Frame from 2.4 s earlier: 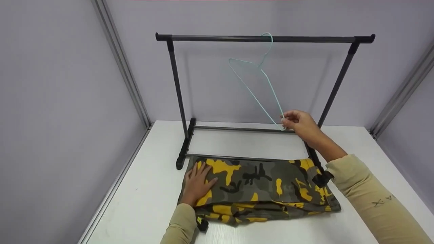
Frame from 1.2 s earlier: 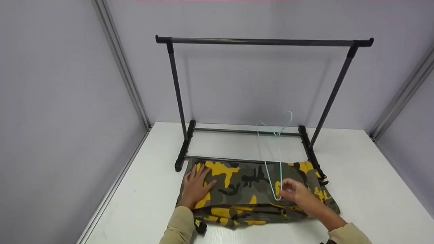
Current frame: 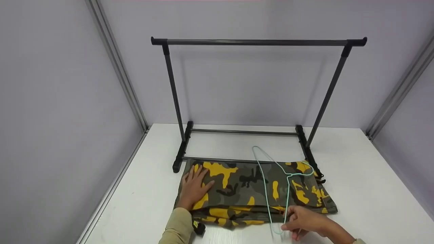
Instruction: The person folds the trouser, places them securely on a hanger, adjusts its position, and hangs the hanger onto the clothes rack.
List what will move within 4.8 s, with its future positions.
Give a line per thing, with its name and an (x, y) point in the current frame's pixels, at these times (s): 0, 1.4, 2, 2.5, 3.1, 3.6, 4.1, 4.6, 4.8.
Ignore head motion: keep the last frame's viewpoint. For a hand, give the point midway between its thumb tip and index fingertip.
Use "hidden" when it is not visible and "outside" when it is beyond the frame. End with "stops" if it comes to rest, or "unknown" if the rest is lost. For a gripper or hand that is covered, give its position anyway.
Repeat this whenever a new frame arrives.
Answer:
yellow and green camouflage trousers: (254, 192) (254, 192) (254, 192) (254, 192) (254, 192) (254, 192) (256, 192) (261, 189) (268, 189)
right hand: (284, 223) (273, 182) stops

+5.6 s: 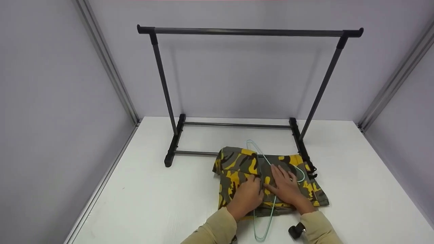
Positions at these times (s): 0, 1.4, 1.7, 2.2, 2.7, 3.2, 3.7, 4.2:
light blue wire hanger: (266, 181) (266, 181) (266, 181) (266, 181) (265, 181) (264, 181) (259, 179) (254, 178)
left hand: (261, 186) (256, 194) (258, 191) (265, 196) (265, 196) (258, 194) (257, 193) (256, 188)

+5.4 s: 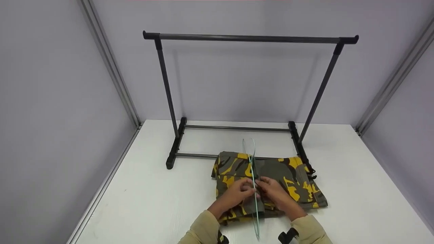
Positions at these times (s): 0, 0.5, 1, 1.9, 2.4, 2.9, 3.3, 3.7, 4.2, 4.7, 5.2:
yellow and green camouflage trousers: (266, 187) (265, 187) (265, 186) (273, 181) (276, 180) (281, 177) (287, 179) (287, 184) stops
left hand: (254, 189) (252, 181) (250, 179) (252, 176) (256, 178) (254, 177) (253, 177) (255, 180) (256, 181) (255, 182) (253, 183)
right hand: (256, 180) (252, 181) (251, 174) (276, 162) (287, 161) (294, 157) (309, 159) (314, 174) (291, 171) (259, 185) (257, 186)

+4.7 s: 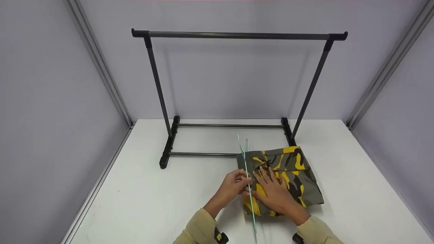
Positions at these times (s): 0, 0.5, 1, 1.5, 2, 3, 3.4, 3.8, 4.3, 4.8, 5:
light blue wire hanger: (248, 176) (245, 176) (242, 177) (241, 178) (241, 177) (235, 176) (236, 175) (241, 174) (244, 161) (250, 158) (251, 157)
left hand: (249, 179) (247, 180) (243, 180) (241, 180) (240, 180) (229, 177) (232, 176) (241, 175) (246, 166) (252, 164) (254, 163)
right hand: (253, 182) (251, 183) (254, 175) (257, 165) unknown

